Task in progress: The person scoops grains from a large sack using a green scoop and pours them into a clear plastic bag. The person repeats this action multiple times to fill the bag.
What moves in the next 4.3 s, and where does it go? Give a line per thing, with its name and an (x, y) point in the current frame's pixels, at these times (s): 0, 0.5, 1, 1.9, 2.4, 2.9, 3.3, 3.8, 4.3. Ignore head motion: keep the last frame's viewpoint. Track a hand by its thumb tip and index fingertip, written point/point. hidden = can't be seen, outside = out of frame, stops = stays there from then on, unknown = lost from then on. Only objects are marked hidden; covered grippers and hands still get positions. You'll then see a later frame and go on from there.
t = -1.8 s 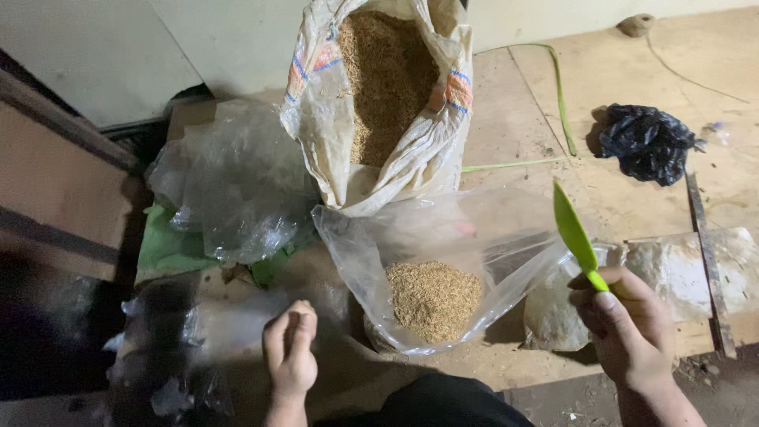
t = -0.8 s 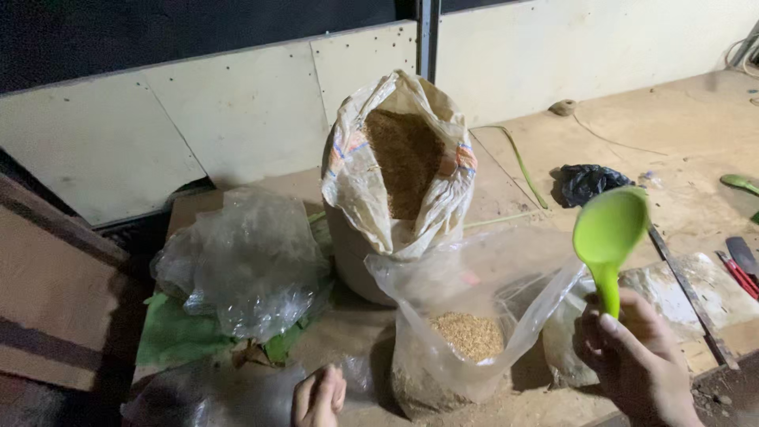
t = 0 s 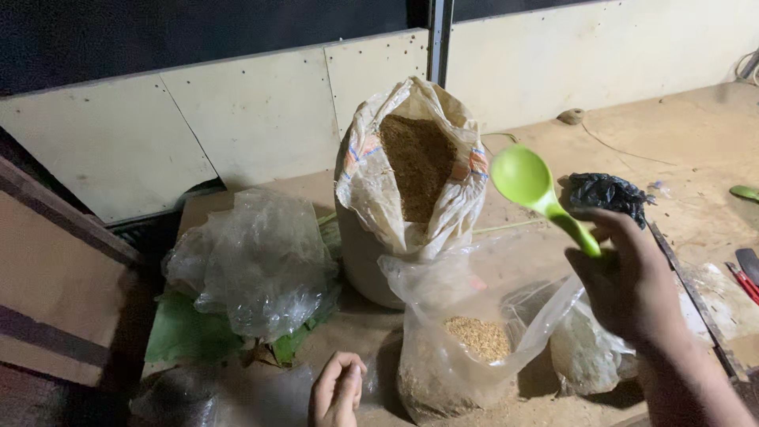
green plastic scoop: (540, 197) (451, 173) hidden hidden (413, 168) (421, 163) (427, 158) (447, 148) (495, 159)
left hand: (354, 369)/(362, 374) (382, 261)/(381, 257) (403, 226)/(382, 186) (396, 240)/(386, 209) (397, 244)/(389, 213) (401, 240)/(393, 203) (404, 208)/(371, 173) (402, 227)/(385, 187) (416, 241)/(400, 194)
right hand: (572, 257)/(580, 217) (465, 172)/(456, 177) (502, 163)/(496, 164) (425, 158)/(428, 159) (430, 168)/(418, 163) (424, 170)/(409, 157) (447, 174)/(433, 151) (474, 160)/(464, 154) (535, 169)/(521, 160)

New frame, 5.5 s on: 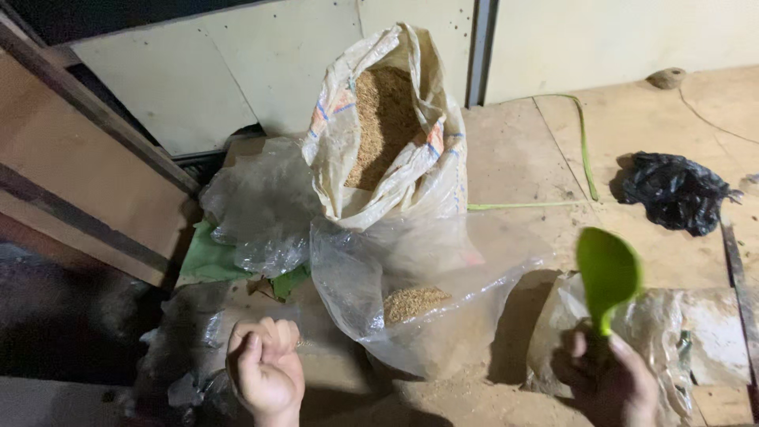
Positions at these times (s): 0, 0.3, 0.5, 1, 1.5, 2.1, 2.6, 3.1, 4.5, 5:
green plastic scoop: (606, 287) (566, 292) (575, 313) (504, 301) (473, 309) (528, 269) (507, 192) (369, 144) (368, 134) (373, 86)
left hand: (253, 338)/(265, 346) (254, 336)/(275, 356) (234, 339)/(258, 359) (222, 338)/(236, 351) (212, 337)/(225, 337) (215, 343)/(223, 354) (227, 303)/(234, 310) (322, 166)/(280, 137) (324, 167)/(291, 129) (303, 143)/(272, 110)
right hand: (617, 335)/(584, 331) (590, 353)/(550, 350) (596, 374)/(557, 363) (511, 376)/(501, 357) (472, 397)/(489, 358) (551, 357)/(557, 323) (546, 263)/(550, 217) (398, 148)/(374, 145) (386, 141)/(375, 135) (398, 102)/(390, 97)

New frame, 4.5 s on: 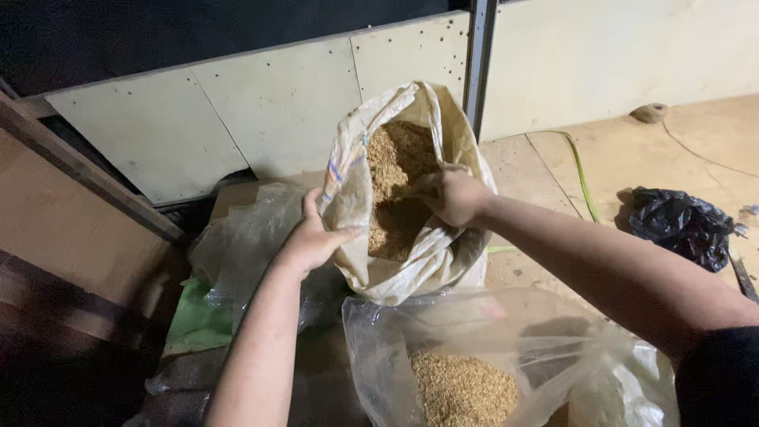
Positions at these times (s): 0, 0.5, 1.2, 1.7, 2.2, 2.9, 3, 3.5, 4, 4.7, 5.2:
green plastic scoop: (404, 192) (422, 150) (449, 192) (496, 301) (473, 211) (420, 229) (418, 232) (412, 210) (415, 208) stops
left hand: (361, 231)/(318, 190) (344, 210)/(305, 175) (344, 235)/(350, 234) (352, 288)/(350, 273) (402, 292)/(383, 224) (368, 258)/(345, 206) (376, 260)/(347, 208) (370, 260)/(353, 214) (386, 248)/(363, 225) (384, 247)/(370, 225) (389, 243)/(383, 232)
right hand: (425, 200)/(411, 193) (451, 166)/(439, 160) (506, 210)/(483, 201) (578, 350)/(521, 318) (509, 230)/(486, 215) (430, 224)/(425, 218) (427, 226)/(424, 220) (448, 216)/(451, 205) (459, 216)/(451, 197) (444, 227)/(450, 223) (444, 227)/(453, 221)

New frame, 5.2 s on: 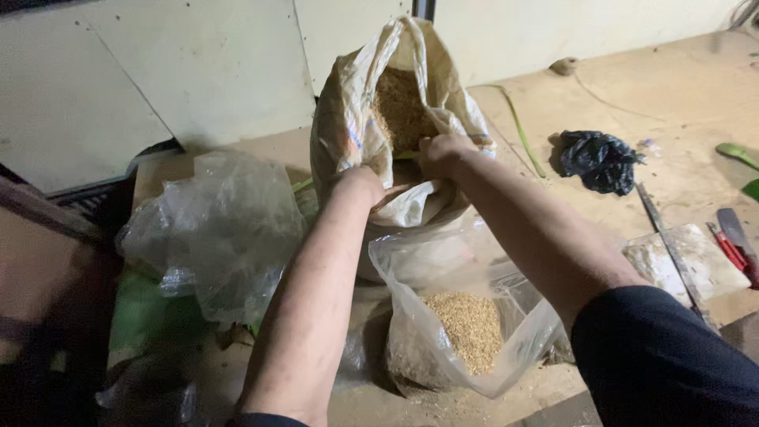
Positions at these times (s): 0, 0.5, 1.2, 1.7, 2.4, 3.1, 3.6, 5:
green plastic scoop: (408, 155) (409, 155) (403, 145) (437, 110) (548, 247) (464, 154) (503, 164) hidden
left hand: (382, 194)/(371, 186) (382, 164)/(363, 182) (369, 150)/(330, 129) (396, 111)/(392, 113) (431, 151)/(423, 172) (424, 167)/(421, 169) (444, 233)/(436, 216) (462, 238)/(488, 232)
right hand: (434, 174)/(441, 168) (427, 174)/(436, 169) (421, 154)/(429, 154) (463, 120)/(465, 122) (603, 250)/(562, 233) (497, 154)/(474, 158) (544, 159)/(525, 161) (414, 132)/(423, 150)

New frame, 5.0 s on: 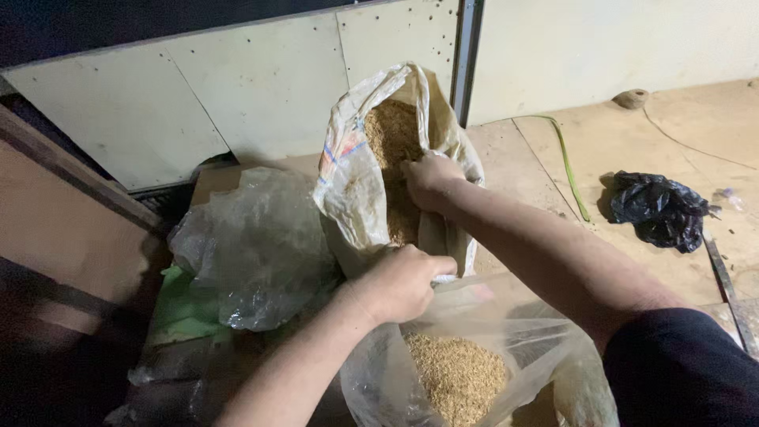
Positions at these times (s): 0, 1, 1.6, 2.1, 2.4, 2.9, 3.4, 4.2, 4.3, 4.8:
green plastic scoop: hidden (403, 161) (458, 197) (481, 271) (461, 170) (443, 209) (426, 190) (402, 163) (409, 158) (449, 180)
left hand: (421, 279)/(453, 275) (431, 268)/(431, 255) (379, 245)/(378, 239) (360, 254)/(356, 241) (364, 246)/(351, 217) (365, 241)/(327, 177) (359, 249)/(338, 186) (363, 235)/(341, 189) (364, 232)/(336, 187) (379, 240)/(352, 204)
right hand: (405, 160)/(418, 177) (426, 172)/(419, 167) (508, 207)/(484, 197) (554, 287)/(511, 273) (511, 198)/(474, 175) (475, 215)/(448, 222) (425, 204)/(405, 196) (422, 175)/(412, 169) (432, 171)/(423, 165) (485, 196)/(469, 189)

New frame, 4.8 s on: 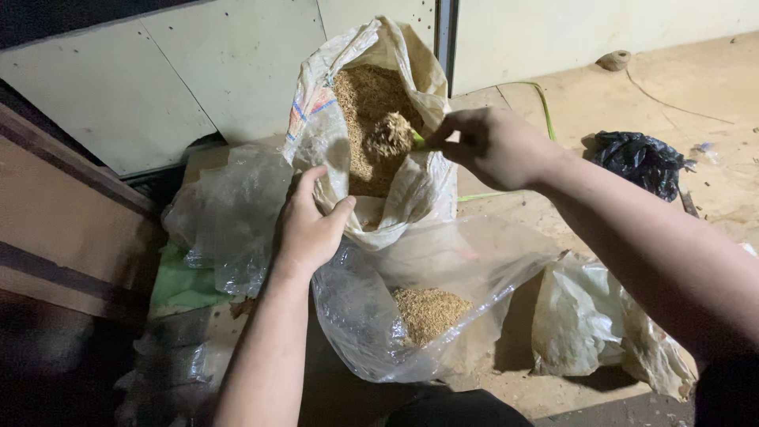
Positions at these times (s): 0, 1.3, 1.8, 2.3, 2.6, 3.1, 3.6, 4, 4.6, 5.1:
green plastic scoop: (408, 138) (555, 268) (546, 265) (542, 238) (458, 202) (423, 203) (436, 150) (397, 149) (366, 79) (379, 114)
left hand: (349, 201)/(323, 169) (367, 352)/(351, 322) (386, 369)/(376, 344) (314, 313)/(314, 316) (293, 241)/(295, 239) (246, 217)/(264, 239) (276, 212)/(289, 173) (324, 152)/(320, 139) (350, 179)/(287, 145) (336, 178)/(296, 146)
right hand: (441, 151)/(428, 146) (605, 312)/(585, 293) (593, 308)/(571, 289) (586, 293)/(579, 251) (499, 246)/(494, 207) (458, 248)/(453, 209) (468, 184)/(461, 158) (408, 138)/(422, 159) (380, 95)/(390, 95) (410, 131)/(406, 127)

